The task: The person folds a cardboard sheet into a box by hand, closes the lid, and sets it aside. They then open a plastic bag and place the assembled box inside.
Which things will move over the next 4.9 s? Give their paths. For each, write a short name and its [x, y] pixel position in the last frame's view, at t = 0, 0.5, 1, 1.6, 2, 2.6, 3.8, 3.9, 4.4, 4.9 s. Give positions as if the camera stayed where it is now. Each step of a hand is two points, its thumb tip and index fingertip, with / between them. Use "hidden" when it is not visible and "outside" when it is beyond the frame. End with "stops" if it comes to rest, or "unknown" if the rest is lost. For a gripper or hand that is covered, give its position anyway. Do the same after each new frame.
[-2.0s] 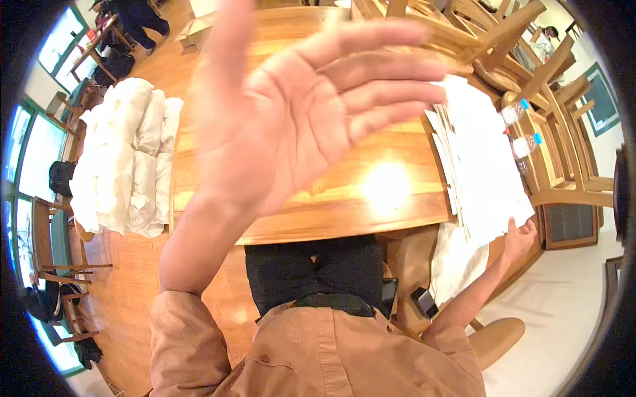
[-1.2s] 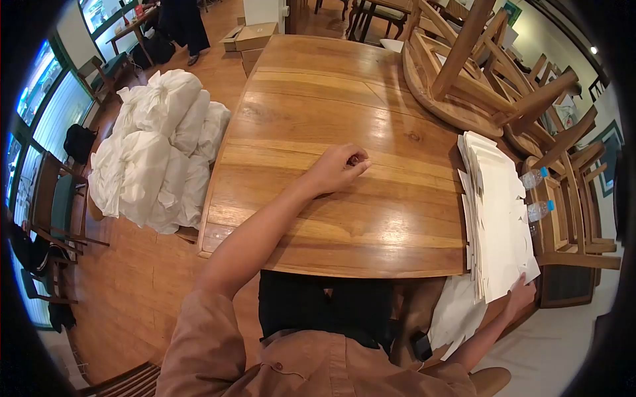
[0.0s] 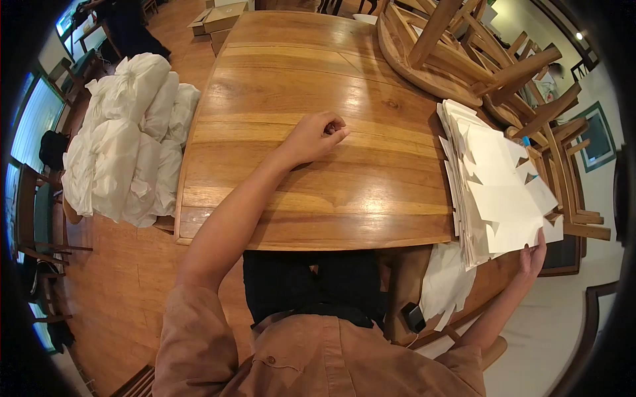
white cardboard box blank: [505, 187] [517, 146] [330, 150] [306, 168] [300, 178] [299, 188] [298, 192] [298, 193] [305, 197] [311, 192]
left hand: [348, 129]/[341, 125] [346, 126]/[339, 124] [252, 77]/[286, 74] [271, 65]/[312, 73] [284, 80]/[304, 72] [317, 90]/[323, 99] [324, 105]/[331, 117] [325, 107]/[332, 120] [334, 112]/[334, 121] [334, 116]/[330, 121]
right hand: [542, 227]/[537, 219] [574, 201]/[569, 184] [409, 123]/[404, 121] [368, 106]/[364, 102] [367, 119]/[363, 113] [364, 123]/[361, 116] [359, 128]/[357, 121] [360, 129]/[357, 121] [356, 137]/[356, 117] [375, 112]/[366, 118]

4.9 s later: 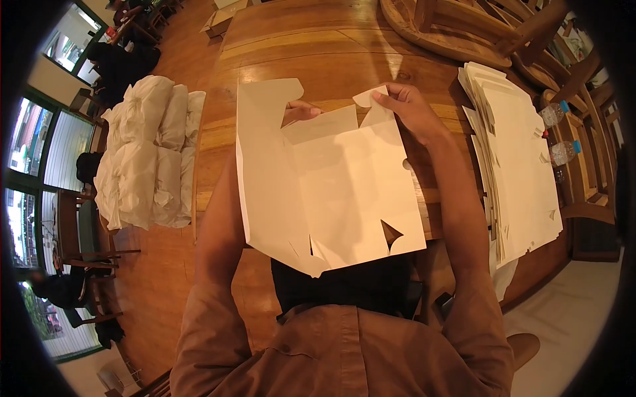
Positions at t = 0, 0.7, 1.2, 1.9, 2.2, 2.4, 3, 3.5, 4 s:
left hand: [322, 103]/[322, 108] [326, 112]/[315, 118] [326, 111]/[315, 117] [326, 104]/[317, 114] [323, 106]/[320, 114] [322, 104]/[320, 118] [323, 104]/[321, 117] [324, 104]/[322, 116] [328, 111]/[339, 108]
right hand: [372, 90]/[366, 97] [343, 100]/[336, 116] [333, 97]/[345, 121] [329, 106]/[336, 117] [342, 104]/[343, 119] [341, 101]/[340, 116] [334, 102]/[332, 116] [329, 104]/[331, 110] [333, 95]/[330, 96]

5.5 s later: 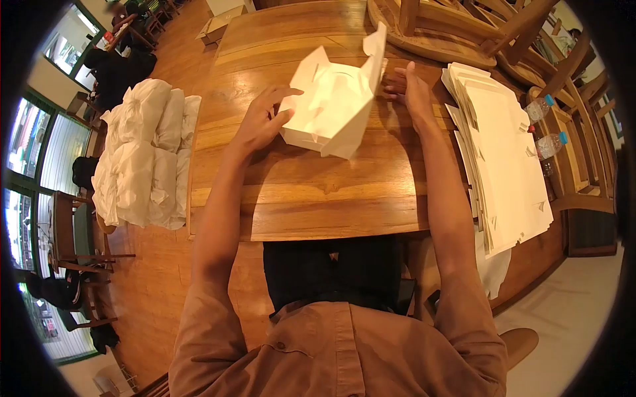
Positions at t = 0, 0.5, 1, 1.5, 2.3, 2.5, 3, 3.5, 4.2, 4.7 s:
white cardboard box blank: [335, 101] [361, 119] [362, 157] [368, 148] [351, 166] [348, 162] [362, 162] [365, 163] [365, 164] [364, 169]
left hand: [292, 106]/[297, 88] [290, 88]/[283, 72] [300, 106]/[311, 95] [294, 104]/[300, 103] [287, 86]/[302, 101] [277, 77]/[303, 99] [308, 99]/[309, 100] [306, 97]/[308, 101] [309, 108]/[310, 94] [316, 112]/[315, 114]
right hand: [410, 58]/[392, 69] [374, 73]/[361, 91] [363, 83]/[358, 98] [362, 87]/[353, 87] [357, 105]/[353, 95] [359, 107]/[354, 96] [356, 92]/[350, 96] [349, 91]/[346, 96] [356, 91]/[350, 97] [352, 97]/[346, 96]

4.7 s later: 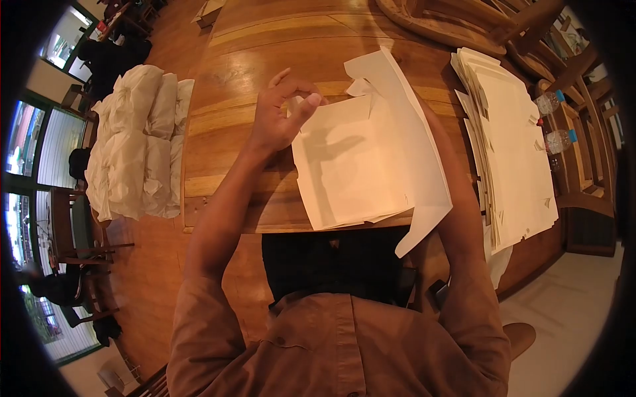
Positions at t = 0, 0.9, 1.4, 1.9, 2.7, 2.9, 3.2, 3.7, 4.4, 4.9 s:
white cardboard box blank: [370, 157] [371, 162] [367, 165] [375, 165] [353, 168] [351, 168] [366, 171] [354, 163] [352, 141] [350, 139]
left hand: [318, 94]/[317, 97] [327, 97]/[321, 104] [322, 95]/[319, 103] [321, 95]/[319, 102] [320, 94]/[324, 85] [304, 84]/[304, 75] [302, 95]/[307, 98] [292, 80]/[293, 78] [285, 72]/[282, 73] [291, 72]/[284, 69]
right hand: [357, 78]/[350, 77] [359, 79]/[344, 88] [358, 83]/[349, 91] [359, 82]/[351, 91] [350, 101]/[347, 110] [352, 102]/[349, 108] [351, 91]/[345, 107] [402, 50]/[338, 81] [398, 49]/[337, 79] [377, 52]/[343, 82]

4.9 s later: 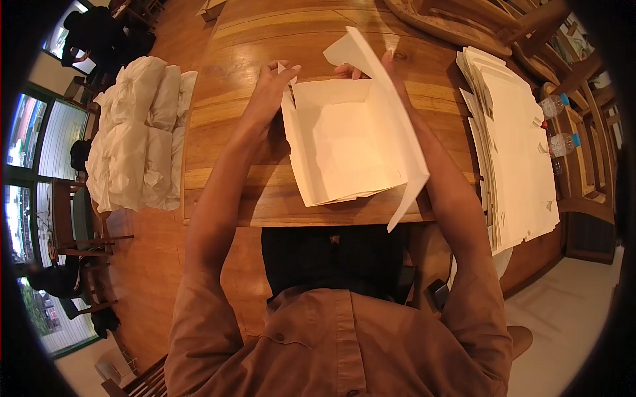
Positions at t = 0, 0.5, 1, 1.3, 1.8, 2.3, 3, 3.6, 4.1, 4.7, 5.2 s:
white cardboard box blank: [353, 134] [344, 137] [344, 140] [347, 143] [354, 140] [340, 92] [340, 79] [314, 74] [292, 74] [302, 65] [319, 63]
left hand: [295, 65]/[289, 62] [307, 66]/[318, 86] [311, 73]/[315, 99] [315, 81]/[311, 108] [322, 87]/[326, 95] [286, 66]/[285, 65] [369, 159]/[373, 118] [366, 128]/[361, 95] [346, 116]/[344, 82] [353, 114]/[363, 91] [258, 49]/[245, 43]
right hand: [382, 47]/[348, 76] [362, 51]/[338, 74] [360, 51]/[336, 78] [354, 54]/[335, 83] [357, 51]/[341, 78] [387, 37]/[363, 55] [467, 46]/[425, 37] [358, 68]/[366, 65] [343, 84]/[341, 65] [380, 45]/[390, 36] [390, 49]/[392, 47]

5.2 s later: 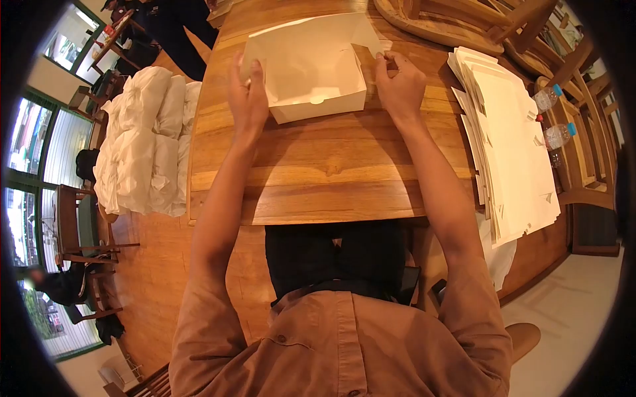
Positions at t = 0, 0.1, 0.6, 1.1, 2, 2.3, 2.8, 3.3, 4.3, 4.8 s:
white cardboard box blank: [314, 69] [318, 69] [321, 74] [320, 79] [322, 73] [321, 73] [322, 72] [320, 73] [314, 68] [302, 54]
left hand: [258, 58]/[246, 53] [259, 60]/[269, 56] [266, 62]/[283, 74] [257, 61]/[273, 89] [271, 62]/[275, 52] [276, 65]/[279, 52] [295, 79]/[299, 66] [306, 87]/[309, 73] [313, 90]/[315, 71] [296, 76]/[282, 47]
right hand: [380, 53]/[382, 51] [373, 53]/[374, 53] [369, 53]/[364, 64] [377, 52]/[362, 68] [366, 56]/[361, 44] [359, 61]/[357, 50] [359, 72]/[352, 57] [363, 72]/[358, 63] [341, 79]/[339, 62] [336, 90]/[348, 46]

